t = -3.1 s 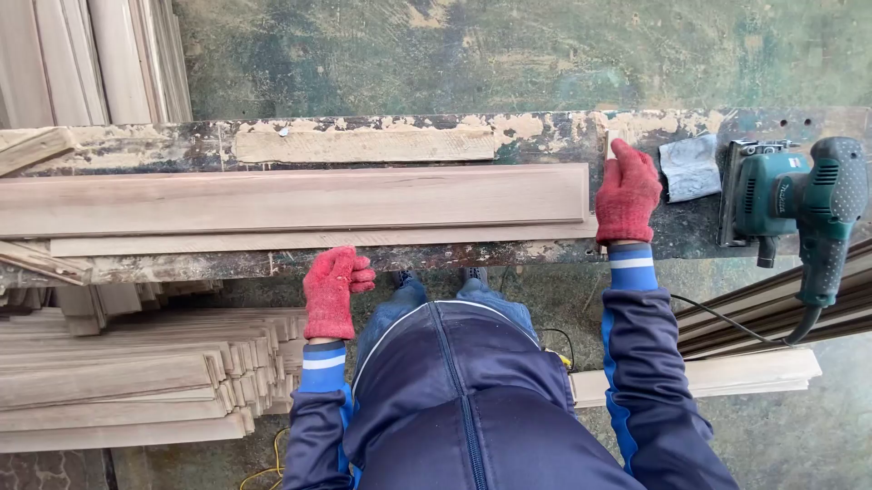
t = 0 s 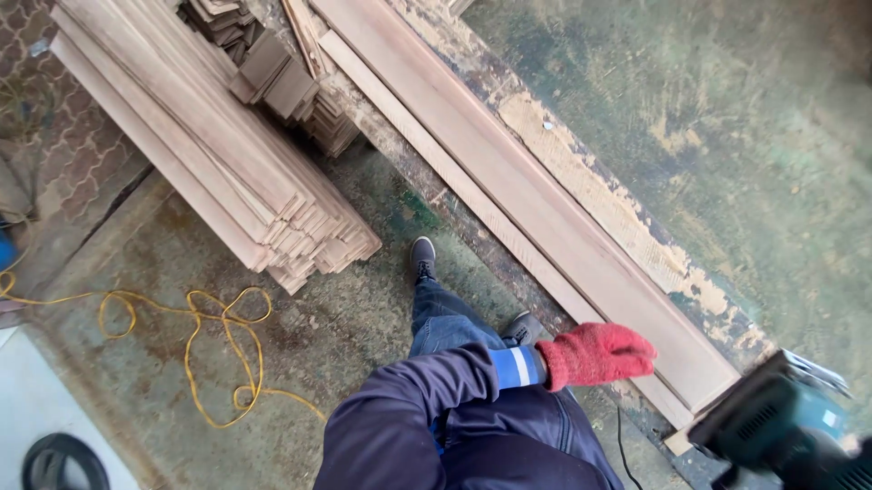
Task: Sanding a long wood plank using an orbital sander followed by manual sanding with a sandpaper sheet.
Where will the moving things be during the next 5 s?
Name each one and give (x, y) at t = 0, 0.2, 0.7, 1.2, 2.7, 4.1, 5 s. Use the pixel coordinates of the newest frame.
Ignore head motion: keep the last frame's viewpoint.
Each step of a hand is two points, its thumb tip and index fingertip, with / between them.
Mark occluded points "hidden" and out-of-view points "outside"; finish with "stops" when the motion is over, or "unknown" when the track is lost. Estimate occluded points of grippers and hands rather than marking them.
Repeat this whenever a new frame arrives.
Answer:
teal orbital sander: hidden (670, 321) (443, 147) (429, 120) outside (479, 143) (417, 76)
left hand: (648, 364)/(648, 353) (577, 347)/(592, 335) (478, 187)/(498, 197) (474, 151)/(492, 154) (341, 0)/(371, 27) (486, 180)/(505, 213) (451, 116)/(464, 137)

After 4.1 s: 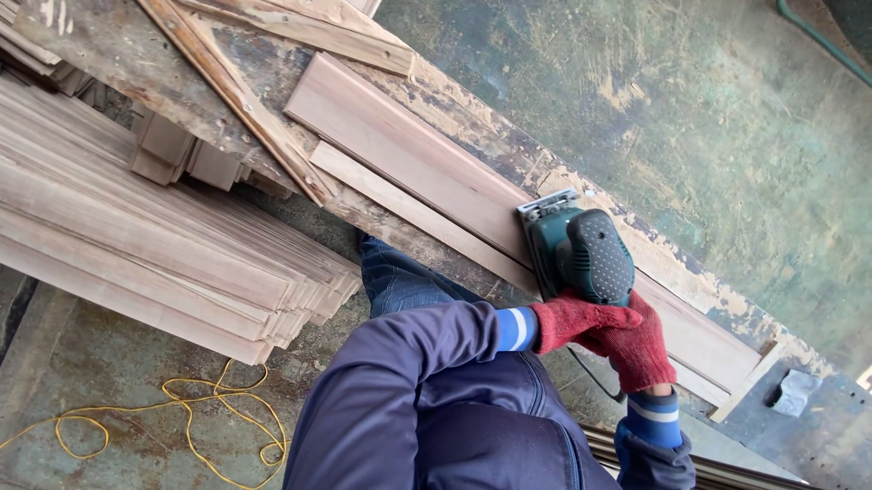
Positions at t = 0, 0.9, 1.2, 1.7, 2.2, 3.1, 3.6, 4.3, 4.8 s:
teal orbital sander: (579, 253) (492, 195) (407, 144) (324, 100) (356, 129) (604, 300) (635, 318) (489, 209) (344, 146)
left hand: (626, 316)/(624, 319) (554, 242)/(551, 242) (480, 195)/(482, 186) (399, 137)/(412, 133) (438, 173)/(443, 161) (657, 363)/(642, 344) (678, 400)/(667, 384) (552, 255)/(547, 243) (427, 174)/(426, 162)
right hand: (593, 309)/(601, 307) (499, 243)/(512, 242) (428, 196)/(441, 188) (353, 143)/(368, 132) (374, 179)/(387, 167) (621, 359)/(625, 353) (638, 376)/(644, 377) (515, 260)/(525, 256) (387, 183)/(394, 182)

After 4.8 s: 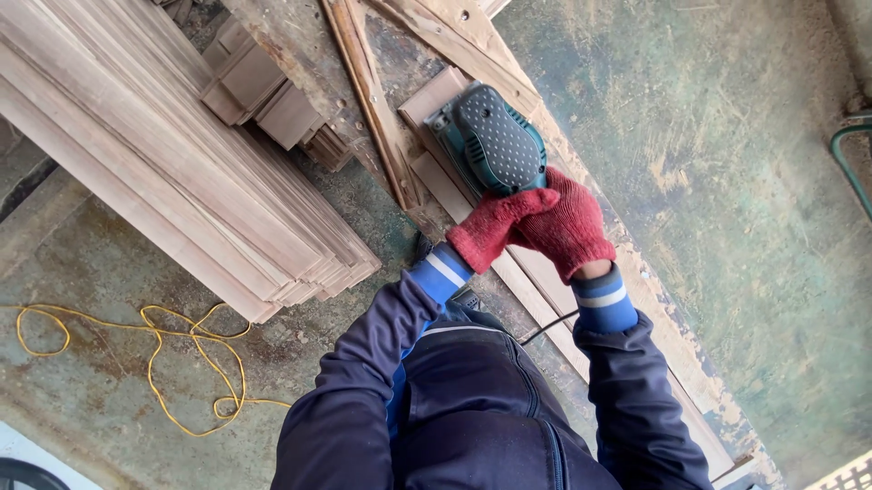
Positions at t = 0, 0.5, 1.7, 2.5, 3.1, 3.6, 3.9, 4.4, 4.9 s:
teal orbital sander: (488, 142) (445, 103) (686, 456) (634, 374) (557, 273) (596, 341) (669, 397) (742, 486) outside
left hand: (555, 197)/(546, 184) (519, 156)/(512, 145) outside (687, 441)/(670, 422) (577, 301)/(576, 294) (582, 344)/(595, 339) (675, 424)/(665, 404) outside outside
right hand: (529, 193)/(530, 194) (498, 154)/(492, 155) outside (640, 425)/(650, 414) (582, 335)/(578, 315) (636, 396)/(628, 383) (698, 459)/(680, 439) outside outside

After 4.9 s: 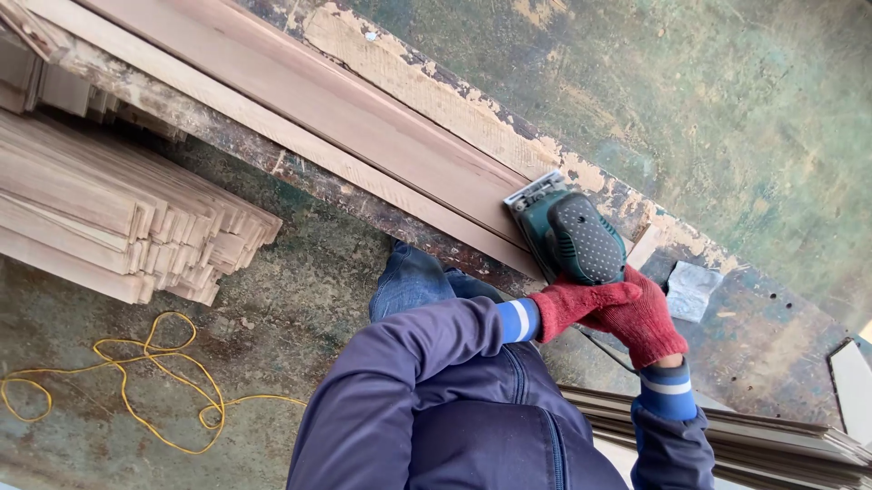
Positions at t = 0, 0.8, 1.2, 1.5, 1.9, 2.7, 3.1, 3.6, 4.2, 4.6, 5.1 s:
teal orbital sander: (570, 234) (476, 199) (539, 218) (579, 230) (612, 238) (472, 182) (539, 228) (565, 245) (420, 215) (317, 193) (229, 144)
left hand: (617, 275)/(620, 300) (489, 222)/(509, 221) (575, 256)/(571, 255) (665, 282)/(633, 266) (679, 284)/(662, 295) (566, 193)/(525, 195) (624, 263)/(607, 260) (647, 330)/(634, 298) (490, 257)/(490, 259) (379, 216)/(403, 239) (269, 166)/(311, 192)
right hand: (596, 289)/(599, 284) (526, 248)/(525, 236) (588, 265)/(578, 252) (637, 280)/(615, 260) (643, 301)/(644, 289) (536, 225)/(539, 217) (583, 259)/(577, 257) (602, 291)/(607, 279) (471, 267)/(481, 246) (343, 251)/(373, 227) (274, 220)/(303, 184)

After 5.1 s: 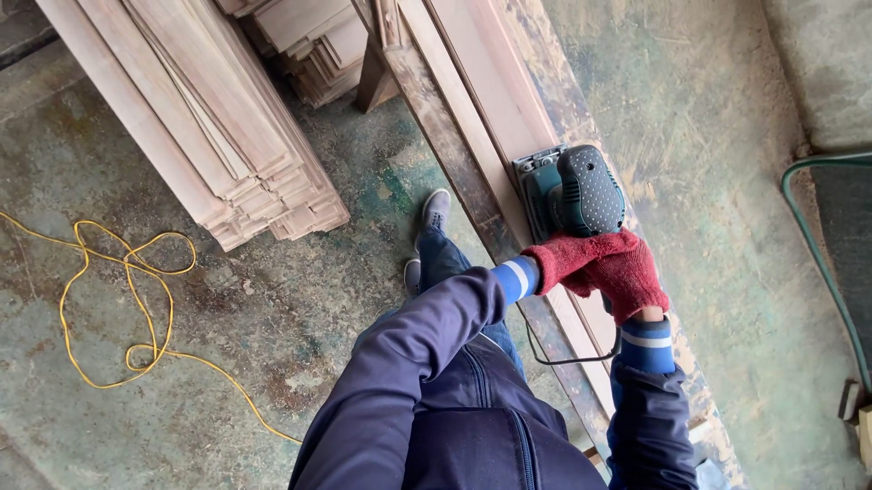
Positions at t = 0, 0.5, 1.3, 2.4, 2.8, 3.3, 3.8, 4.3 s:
teal orbital sander: (572, 193) (501, 78) outside (631, 256) (665, 340) (634, 281) (628, 314) (705, 468)
left hand: (627, 241)/(598, 262) (566, 104)/(549, 136) outside (675, 313)/(651, 318) (691, 408)/(655, 409) (651, 330)/(639, 330) (613, 325)/(614, 337) outside
right hand: (571, 267)/(594, 252) (514, 124)/(527, 134) (496, 11)/(501, 26) (644, 308)/(635, 301) (661, 397)/(661, 392) (650, 335)/(642, 329) (656, 377)/(646, 371) outside/(677, 489)

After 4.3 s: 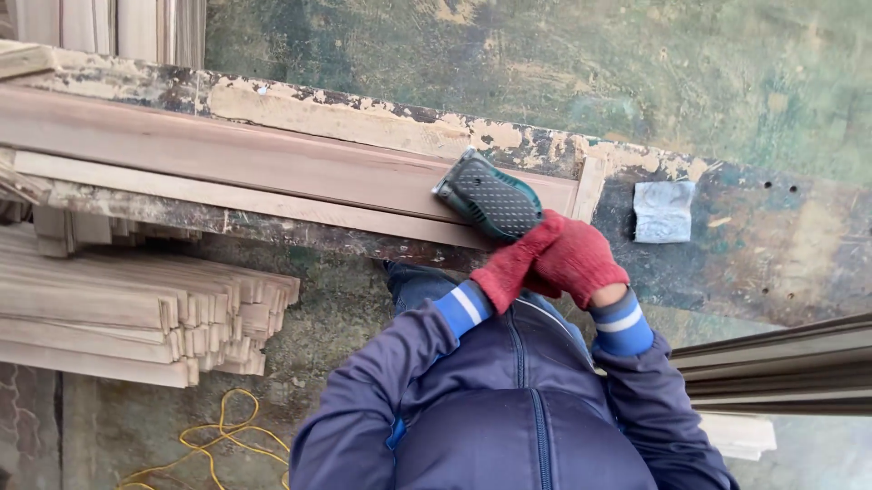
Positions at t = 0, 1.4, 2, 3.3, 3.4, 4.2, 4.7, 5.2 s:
teal orbital sander: (490, 196) (403, 184) (465, 195) (736, 247) (739, 251) (758, 249) stops
gray sandpaper sheet: (662, 211) (662, 211) (662, 211) (662, 211) (662, 211) (648, 208) (539, 196) (464, 167)
left hand: (585, 214)/(570, 222) (461, 188)/(473, 193) (556, 209)/(543, 218) (565, 245)/(563, 239) (454, 238)/(461, 231) (406, 239)/(407, 231) (225, 118)/(171, 86) (232, 103)/(190, 56)
right hand: (539, 244)/(549, 228) (466, 219)/(470, 213) (534, 223)/(526, 221) (754, 290)/(759, 296) (751, 287)/(757, 291) (645, 229)/(649, 215) (514, 210)/(523, 189) (404, 183)/(428, 150)

